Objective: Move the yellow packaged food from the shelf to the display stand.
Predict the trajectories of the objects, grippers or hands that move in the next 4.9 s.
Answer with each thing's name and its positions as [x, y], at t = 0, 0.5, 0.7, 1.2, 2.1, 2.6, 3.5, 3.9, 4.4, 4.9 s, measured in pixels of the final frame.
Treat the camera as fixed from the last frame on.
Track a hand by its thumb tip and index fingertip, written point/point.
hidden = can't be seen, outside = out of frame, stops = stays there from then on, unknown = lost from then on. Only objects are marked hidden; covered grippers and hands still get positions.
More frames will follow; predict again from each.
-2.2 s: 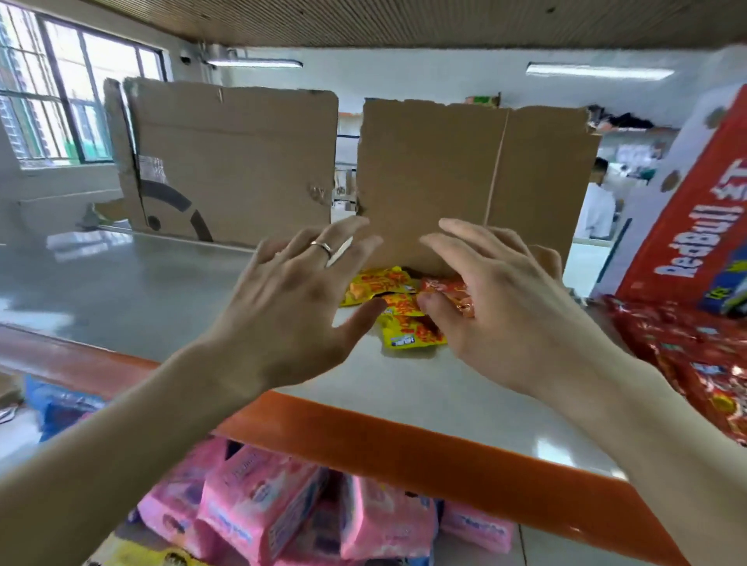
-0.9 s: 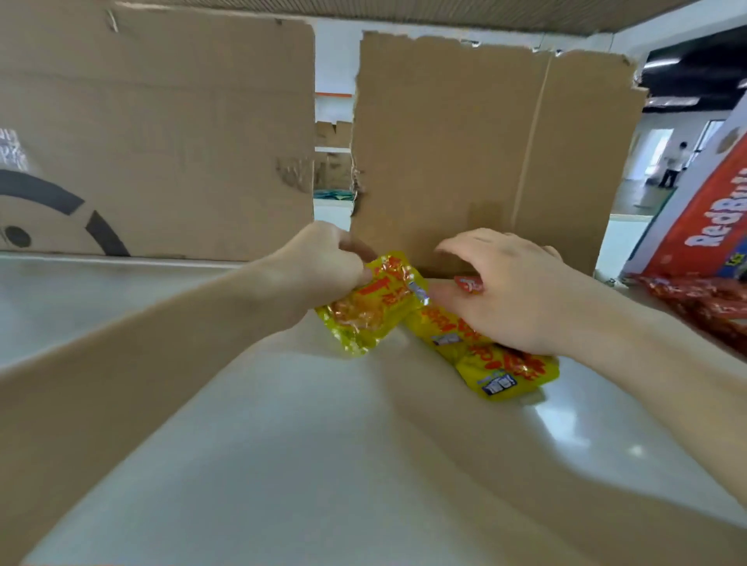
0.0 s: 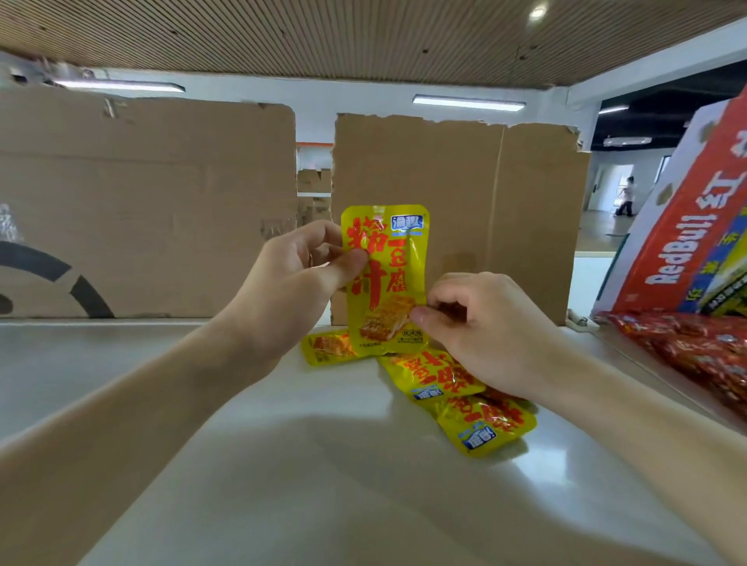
yellow tofu snack packet: [386, 280] [390, 277] [395, 272] [445, 272] outside hidden outside outside outside outside
left hand: [365, 254]/[369, 262] [369, 249]/[363, 260] [370, 246]/[358, 256] [406, 221]/[407, 255] outside unknown
right hand: [407, 308]/[440, 332] [412, 306]/[441, 326] [418, 298]/[444, 317] [474, 309]/[512, 344] unknown

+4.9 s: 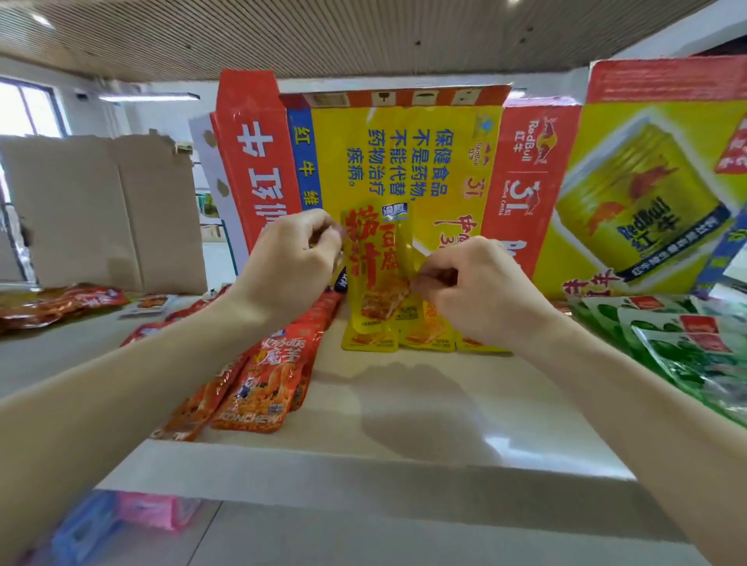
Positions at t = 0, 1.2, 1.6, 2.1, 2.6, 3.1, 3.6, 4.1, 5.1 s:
yellow tofu snack packet: [381, 266] [369, 308] [366, 330] [366, 336] stops
left hand: [340, 227]/[340, 257] [345, 281]/[336, 298] [350, 297]/[332, 311] [356, 306]/[337, 314] [356, 307]/[336, 315] [356, 307]/[335, 316] [365, 285]/[355, 285] [366, 276]/[366, 238] [113, 327]/[115, 241]
right hand: [422, 282]/[415, 294] [385, 312]/[399, 329] [395, 328]/[411, 340] [395, 336]/[419, 342] [396, 334]/[418, 341] [396, 334]/[419, 343] [383, 282]/[397, 298] [397, 267]/[392, 226] [124, 313]/[102, 205]

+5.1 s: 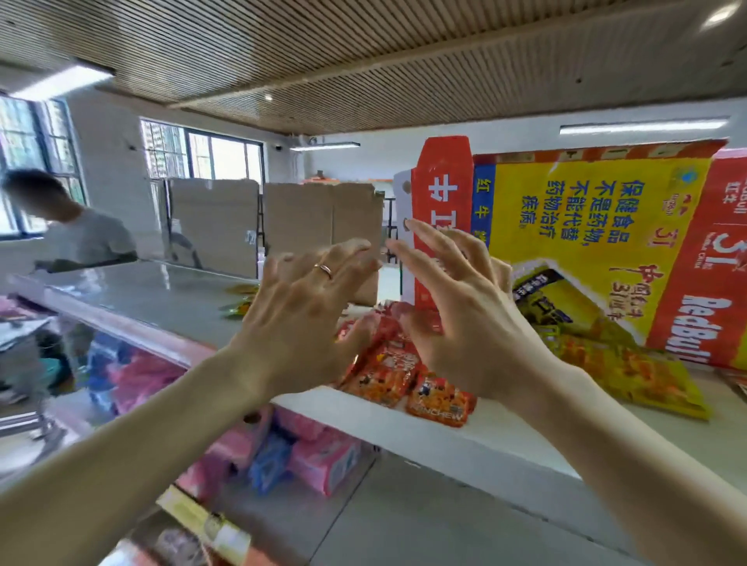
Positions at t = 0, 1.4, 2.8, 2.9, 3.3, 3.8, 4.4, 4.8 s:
yellow tofu snack packet: hidden hidden [245, 286] [245, 286] [245, 286] [241, 287] [240, 268] [233, 261]
left hand: [374, 316]/[374, 260] outside/[10, 283] [142, 279]/[173, 262] [164, 274]/[187, 260] [226, 274]/[246, 276] [236, 280]/[241, 285] [225, 247]/[232, 254] [221, 245]/[218, 252]
right hand: [393, 308]/[386, 238] [14, 314]/[39, 265] [179, 282]/[191, 288] [187, 281]/[193, 289] [225, 288]/[241, 295] [235, 288]/[232, 294] [241, 280]/[240, 290] [235, 273]/[228, 288]

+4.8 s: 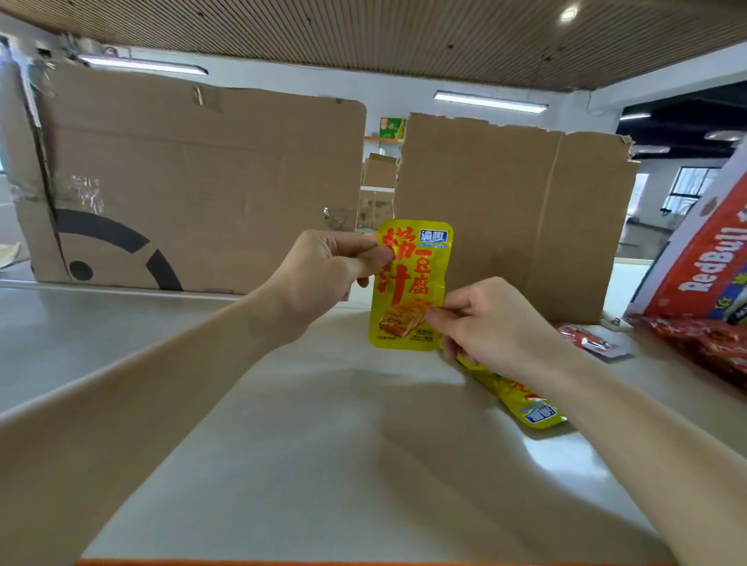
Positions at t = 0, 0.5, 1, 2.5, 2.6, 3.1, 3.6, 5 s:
yellow tofu snack packet: [411, 285] [413, 250] [509, 275] hidden hidden hidden hidden outside
left hand: [390, 252]/[396, 268] [382, 215]/[379, 240] [461, 217]/[456, 252] unknown
right hand: [427, 310]/[439, 346] [434, 284]/[460, 322] [549, 320]/[577, 386] unknown

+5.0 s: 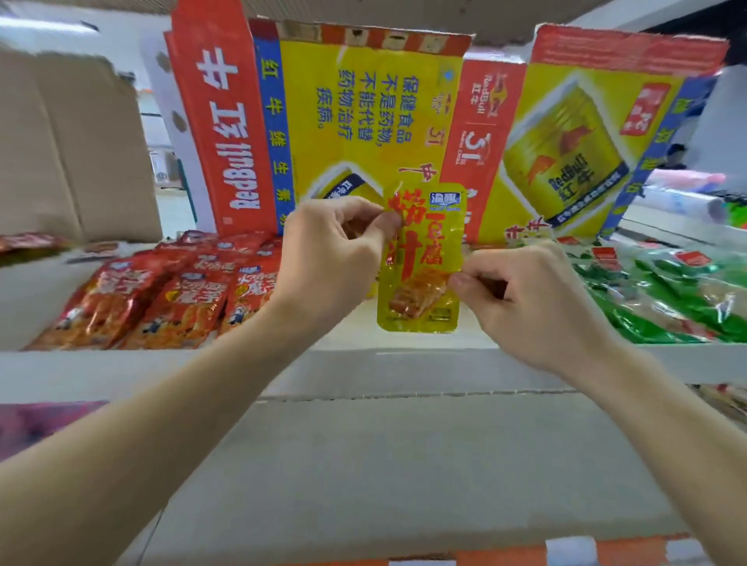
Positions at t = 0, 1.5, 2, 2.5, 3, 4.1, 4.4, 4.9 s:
yellow tofu snack packet: [421, 258] [349, 295] [354, 290] [355, 284] [357, 291] stops
left hand: [396, 211]/[402, 224] [341, 253]/[313, 256] [340, 251]/[311, 262] [344, 245]/[307, 256] [341, 250]/[308, 260] [333, 250]/[307, 258] [333, 250]/[310, 258] [336, 218]/[319, 228]
right hand: [448, 276]/[490, 302] [360, 267]/[392, 282] [362, 262]/[385, 281] [365, 256]/[384, 274] [364, 259]/[396, 276] [370, 260]/[394, 274] [370, 260]/[390, 275] [379, 200]/[409, 239]

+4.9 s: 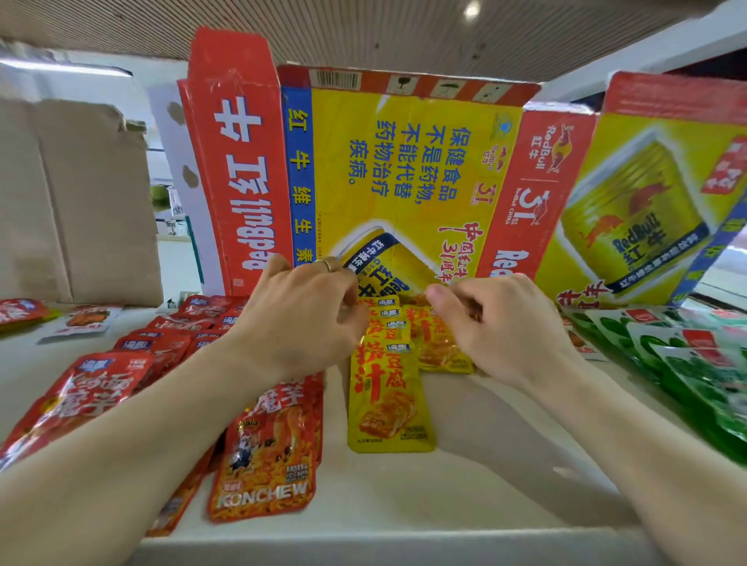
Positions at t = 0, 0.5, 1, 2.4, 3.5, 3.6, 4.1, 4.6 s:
left hand: [372, 298]/[351, 308] [500, 356]/[456, 282] [301, 461]/[268, 307] unknown
right hand: [432, 282]/[470, 332] [535, 349]/[513, 281] [364, 442]/[351, 328] unknown

